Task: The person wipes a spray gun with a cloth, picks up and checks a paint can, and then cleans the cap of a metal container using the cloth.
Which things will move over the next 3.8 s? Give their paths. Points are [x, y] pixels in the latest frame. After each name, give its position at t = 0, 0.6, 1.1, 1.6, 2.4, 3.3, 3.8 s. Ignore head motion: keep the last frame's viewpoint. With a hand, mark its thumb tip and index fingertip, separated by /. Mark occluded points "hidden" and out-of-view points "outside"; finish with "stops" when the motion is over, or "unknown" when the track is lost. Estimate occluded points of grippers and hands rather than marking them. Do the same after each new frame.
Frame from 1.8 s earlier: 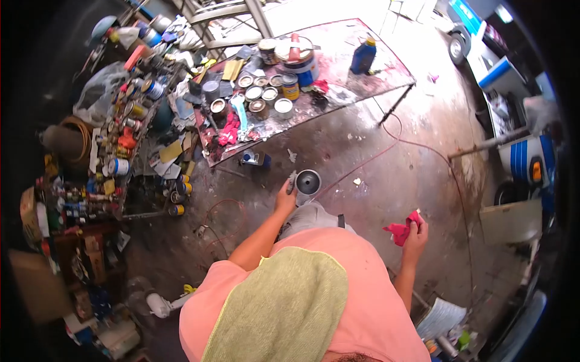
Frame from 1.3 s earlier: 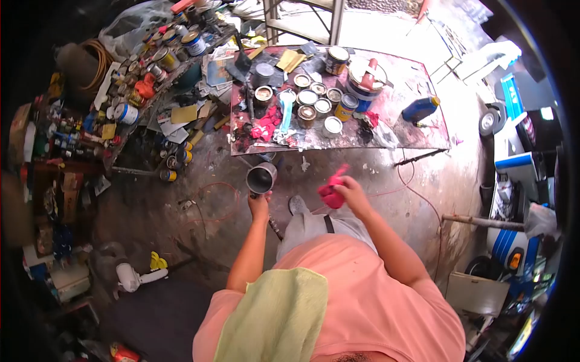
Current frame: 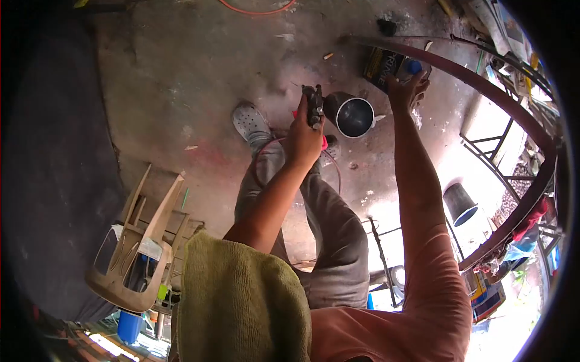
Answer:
metal spray gun with cup: [337, 111] [346, 131] [347, 174] [356, 176] [309, 109] [415, 360] outside
red cloth: [323, 141] [288, 123] [297, 166] [307, 159] [243, 123] outside outside
rectangular metal container with blue cap: [391, 69] [381, 173] [368, 231] [369, 234] [382, 77] [387, 74] [387, 74]
left hand: [323, 117]/[303, 95] [328, 145]/[311, 114] [331, 176]/[334, 152] [340, 178]/[346, 155] [289, 120]/[275, 93] outside/[431, 353] outside
right hand: [389, 75]/[425, 72] [376, 184]/[402, 158] [362, 232]/[386, 207] [362, 239]/[384, 213] [384, 86]/[415, 74] [375, 356]/[384, 339] outside

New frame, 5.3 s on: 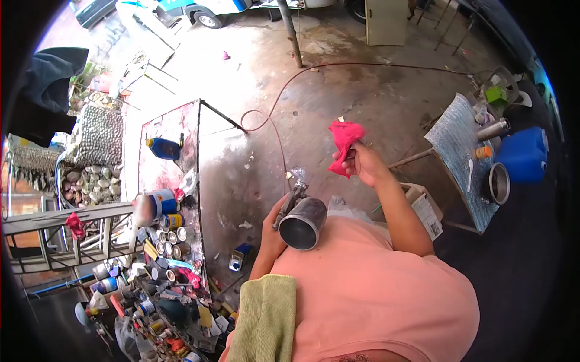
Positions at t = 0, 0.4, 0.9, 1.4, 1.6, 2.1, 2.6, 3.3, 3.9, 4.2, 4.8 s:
metal spray gun with cup: [300, 217] [297, 211] [299, 211] [301, 211] [303, 213] [298, 220] [297, 222] [299, 220] [300, 230] [304, 231] [307, 233]
red cloth: [343, 145] [323, 172] [321, 135] [325, 178] [315, 175] [311, 181] [314, 189] [307, 182] [300, 190] [298, 195] [300, 196]
right hand: [348, 147]/[340, 143] [333, 161]/[329, 146] [328, 155]/[324, 149] [324, 162]/[321, 156] [318, 167]/[314, 161] [312, 168]/[310, 167] [312, 173]/[310, 176] [310, 169]/[308, 173] [296, 180]/[295, 188] [293, 183]/[294, 192] [301, 185]/[305, 190]

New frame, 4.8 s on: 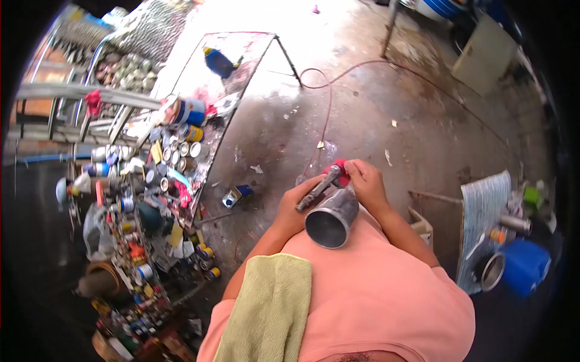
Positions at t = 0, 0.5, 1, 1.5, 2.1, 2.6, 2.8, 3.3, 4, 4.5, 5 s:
metal spray gun with cup: [329, 211] [332, 215] [341, 218] [298, 176] [284, 165] [247, 160] [242, 160] [243, 158] [211, 182] [208, 185] [214, 175]
red cloth: [340, 172] [334, 176] [338, 173] [365, 148] [388, 153] [383, 158] [396, 161] [387, 154] [251, 66] [208, 64] [202, 68]
left hand: [327, 199]/[325, 177] [334, 204]/[332, 182] [339, 206]/[338, 183] [285, 179]/[272, 160] [272, 176]/[258, 167] [254, 168]/[257, 171] [249, 167]/[252, 169] [242, 163]/[244, 163] [211, 187]/[207, 184] [209, 191]/[203, 189] [214, 182]/[208, 182]
right hand: [348, 162]/[347, 169] [357, 161]/[348, 167] [355, 170]/[346, 176] [383, 139]/[377, 143] [391, 143]/[386, 146] [403, 154]/[398, 156] [409, 157]/[403, 158] [382, 136]/[378, 140] [190, 52]/[192, 54] [145, 61]/[148, 62] [135, 69]/[138, 72]

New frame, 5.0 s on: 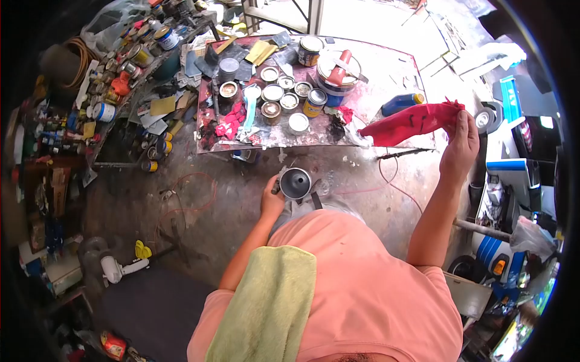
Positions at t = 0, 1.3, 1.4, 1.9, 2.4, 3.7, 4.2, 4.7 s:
metal spray gun with cup: [293, 183] [320, 188] [335, 194] [368, 267] [379, 289] [354, 241] [361, 249] [348, 223]
red cloth: [412, 123] [233, 116] stops
green towel: [268, 304] [268, 304] [268, 304] [268, 304] [310, 311] outside [380, 357] outside
left hand: [286, 188]/[279, 175] [310, 186]/[308, 175] [326, 190]/[327, 180] [364, 254]/[366, 251] [374, 274]/[380, 267] [351, 244]/[348, 243] [355, 251]/[353, 250] [341, 228]/[343, 217]
right hand: [464, 113]/[452, 104] [363, 208]/[359, 200] [357, 231]/[353, 223] [345, 281]/[343, 277] [349, 314]/[358, 300] [388, 350]/[387, 338] [379, 334]/[379, 324] [384, 336]/[383, 333]

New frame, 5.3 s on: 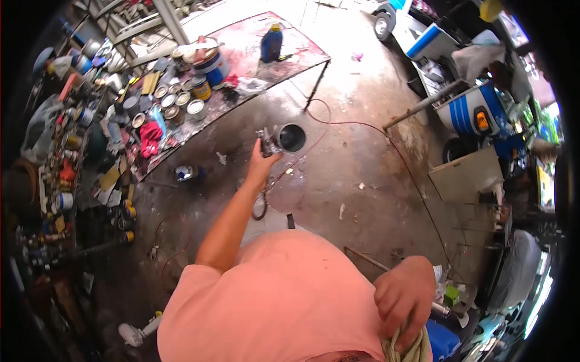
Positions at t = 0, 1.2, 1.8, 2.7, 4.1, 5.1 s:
metal spray gun with cup: [284, 139] [255, 117] [239, 52] [237, 57] hidden hidden
green towel: [405, 346] [336, 106] stops
left hand: [280, 154]/[261, 139] [184, 184]/[182, 179] [201, 204]/[203, 207] [210, 211]/[216, 213] [207, 284]/[212, 284] [123, 234]/[119, 242]
right hand: [416, 333]/[397, 345] [278, 143]/[278, 134] [258, 70]/[256, 67] [257, 71]/[260, 65] [147, 242]/[150, 237] [128, 221]/[127, 210]

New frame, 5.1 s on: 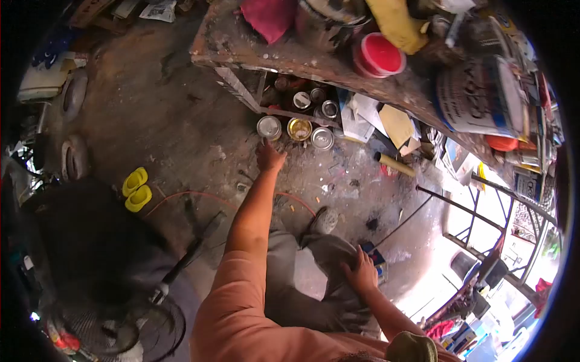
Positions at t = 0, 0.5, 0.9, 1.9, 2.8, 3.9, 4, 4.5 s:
yellow and blue paint can: [269, 128] [267, 142] [300, 211] outside outside outside outside outside
left hand: [285, 152]/[263, 135] [277, 153]/[265, 131] [311, 227]/[282, 194] outside outside outside outside outside
right hand: [343, 266]/[361, 246] [345, 252]/[359, 235] [339, 282]/[354, 265] outside outside outside outside outside

